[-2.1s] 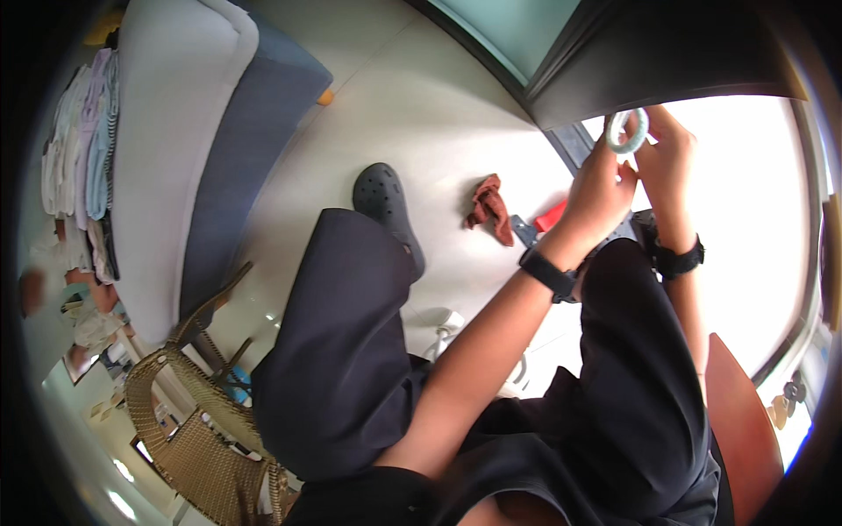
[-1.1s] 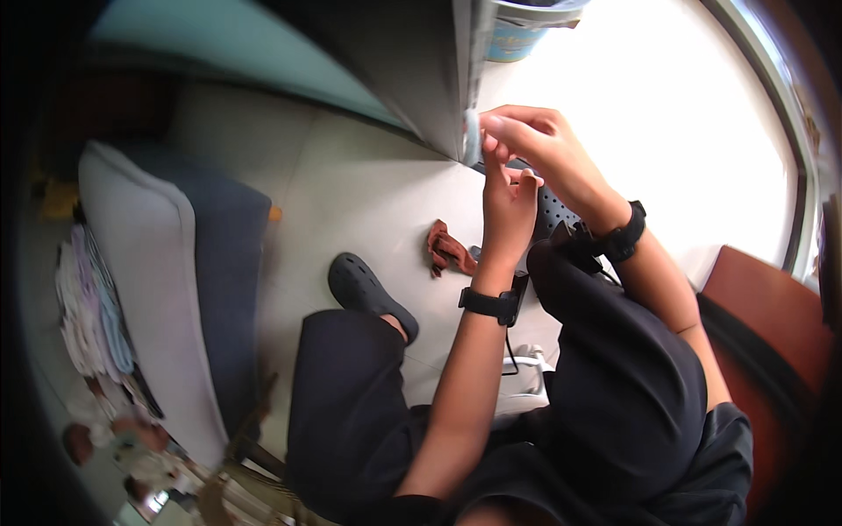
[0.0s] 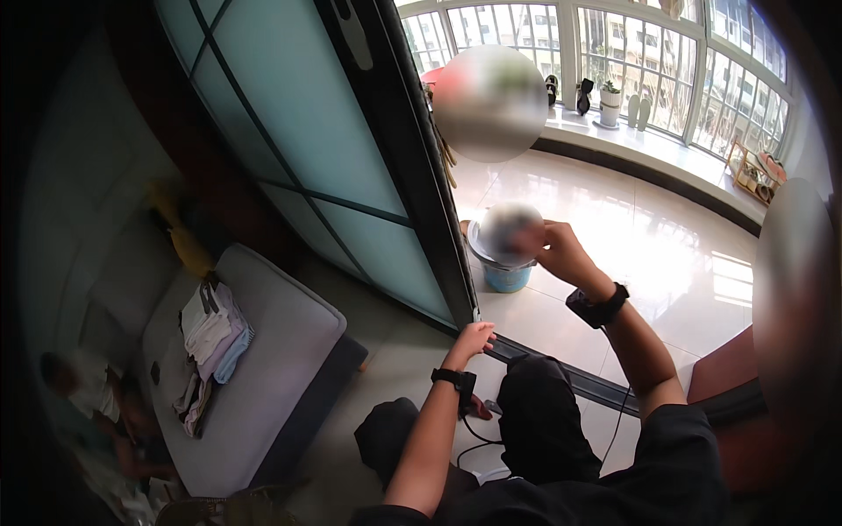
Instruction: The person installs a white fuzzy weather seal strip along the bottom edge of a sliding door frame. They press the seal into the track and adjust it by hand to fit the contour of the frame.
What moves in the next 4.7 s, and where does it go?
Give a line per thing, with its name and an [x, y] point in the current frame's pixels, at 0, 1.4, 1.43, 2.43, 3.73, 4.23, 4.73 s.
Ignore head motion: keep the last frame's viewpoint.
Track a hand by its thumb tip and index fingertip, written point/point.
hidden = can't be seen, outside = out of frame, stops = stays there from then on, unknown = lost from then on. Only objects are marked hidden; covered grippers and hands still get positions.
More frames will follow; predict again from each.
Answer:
white fuzzy weather seal strip: [476, 313] [476, 313] [476, 313] [476, 313] [476, 313] [491, 317] [495, 311]
left hand: [493, 330]/[497, 326] [387, 325]/[400, 319] [385, 322]/[398, 316] [351, 381]/[363, 384] [373, 343]/[373, 334] [485, 328]/[473, 328] [478, 306]/[473, 310]
right hand: [525, 247]/[523, 247] outside outside [420, 377]/[396, 371] [478, 318]/[466, 319] [515, 245]/[506, 247] [496, 224]/[493, 225]

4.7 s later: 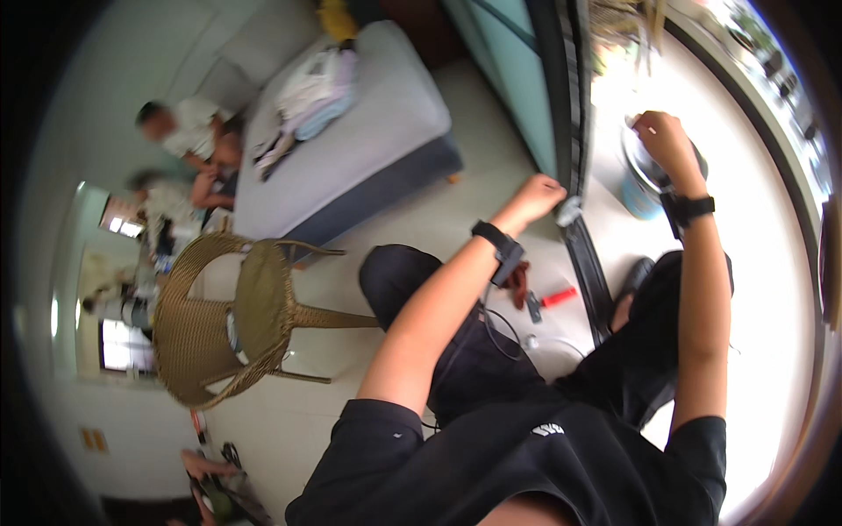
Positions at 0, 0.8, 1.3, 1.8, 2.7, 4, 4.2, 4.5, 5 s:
white fuzzy weather seal strip: [568, 212] [568, 212] [568, 212] [559, 211] [566, 214] [576, 200] [578, 202] [576, 201] [582, 202]
left hand: [565, 193]/[561, 194] [537, 205]/[559, 156] [519, 192]/[535, 188] [557, 217]/[551, 213] [563, 226]/[557, 227] [569, 206]/[563, 200] stops
right hand: [639, 125]/[636, 125] [634, 127]/[633, 127] [600, 220]/[592, 215] [572, 222]/[569, 214] [571, 208]/[572, 208] [577, 214]/[583, 209] stops

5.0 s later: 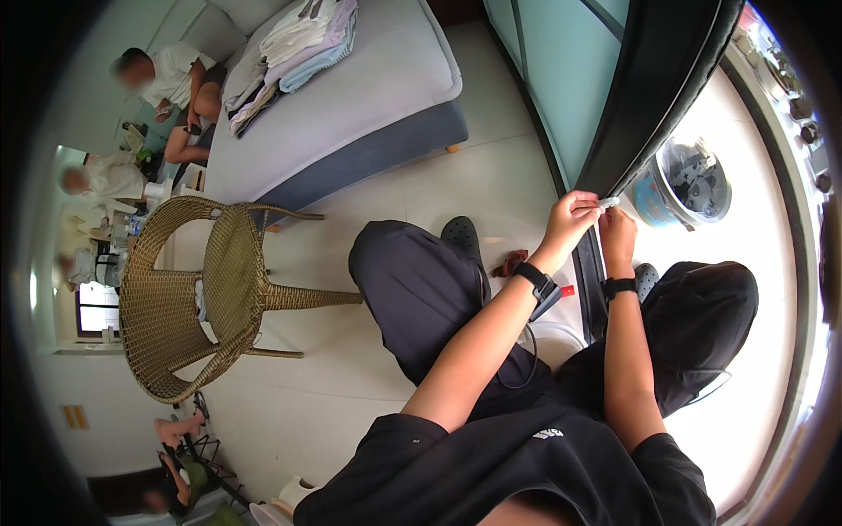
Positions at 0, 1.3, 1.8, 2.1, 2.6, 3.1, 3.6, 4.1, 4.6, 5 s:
left hand: [598, 210]/[596, 197] [616, 252]/[606, 207] [625, 246]/[615, 207] [618, 243]/[606, 209] [614, 239]/[609, 217] [608, 244]/[603, 211] [615, 240]/[607, 216] stops

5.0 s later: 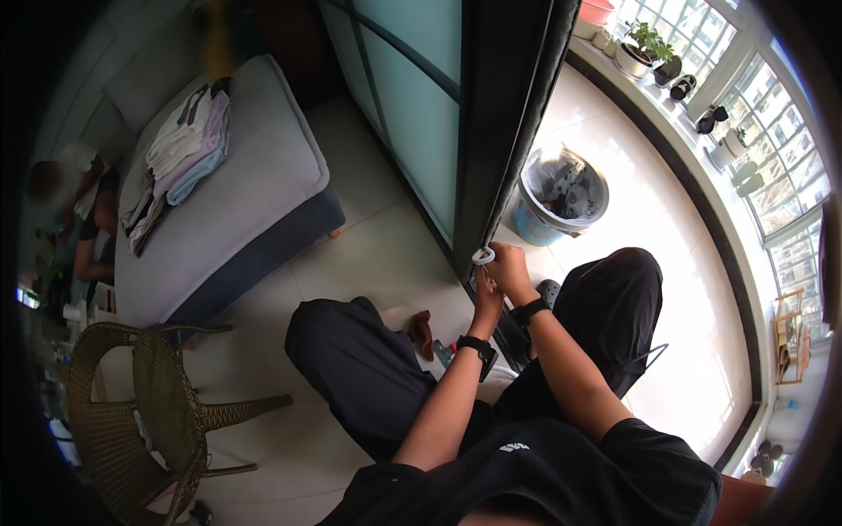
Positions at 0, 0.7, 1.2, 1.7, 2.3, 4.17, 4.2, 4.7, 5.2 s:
left hand: [508, 276]/[494, 257] [511, 280]/[498, 254] [517, 278]/[503, 251] [506, 276]/[498, 250] [510, 283]/[502, 252] [501, 278]/[479, 249] [500, 278]/[478, 248] [501, 285]/[483, 250] [504, 275]/[496, 258]

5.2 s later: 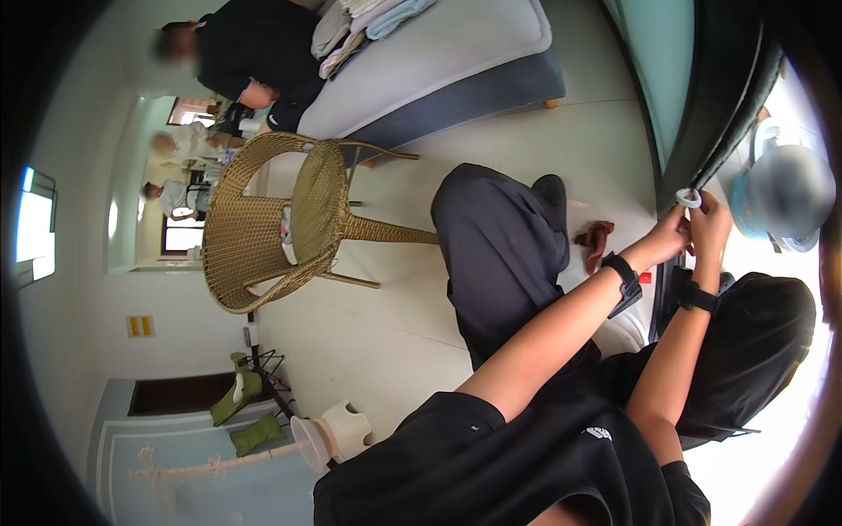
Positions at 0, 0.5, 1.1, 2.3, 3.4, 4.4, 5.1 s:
white fuzzy weather seal strip: [688, 199] [687, 198] [686, 194] [687, 204] [676, 193] [681, 161] [675, 176]
left hand: [696, 235]/[698, 211] [690, 238]/[694, 210] [692, 239]/[696, 195] [702, 248]/[709, 214] [705, 237]/[707, 217] [699, 250]/[704, 243] [692, 244]/[697, 237]
right hand: [694, 198]/[697, 189] [693, 201]/[693, 196] [694, 211]/[693, 186] [695, 193]/[691, 199] [691, 192]/[690, 196] [666, 184]/[671, 193] [707, 159]/[700, 162]

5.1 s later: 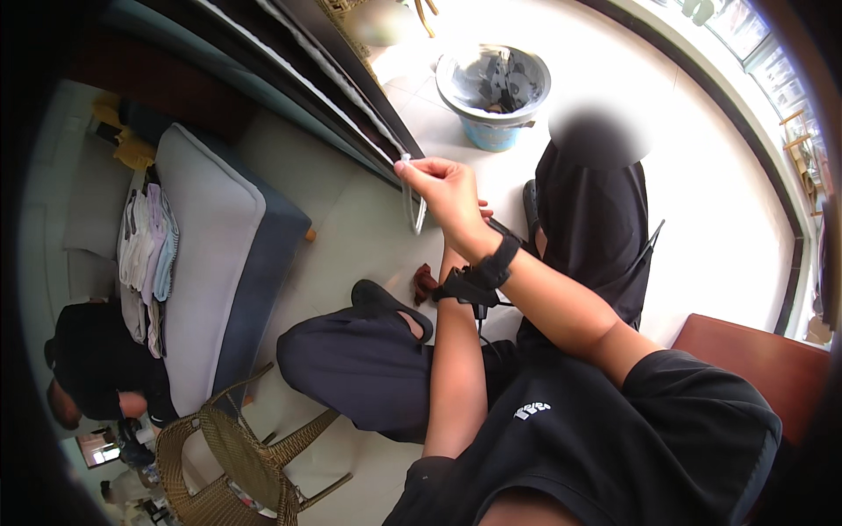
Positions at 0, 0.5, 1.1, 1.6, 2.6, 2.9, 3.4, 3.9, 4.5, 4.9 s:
white fuzzy weather seal strip: [408, 195] [379, 154] [403, 186] [406, 183] [394, 137] [418, 112] [376, 55] [360, 86] [419, 148] [401, 168]
left hand: [475, 210]/[474, 201] [480, 208]/[484, 199] [475, 194]/[465, 183] [475, 199]/[449, 182] [478, 194]/[435, 178] [479, 196]/[441, 177] [484, 196]/[445, 179] [485, 193]/[447, 180] [480, 200]/[438, 177] [480, 191]/[438, 178]
right hand: [399, 165]/[401, 171] [367, 192]/[377, 189] [400, 153]/[404, 168] [392, 145]/[391, 156] [338, 71]/[341, 107] [321, 120]/[345, 114] [285, 156]/[298, 136] [296, 203]/[299, 180] [471, 185]/[461, 161] [437, 187]/[433, 175]

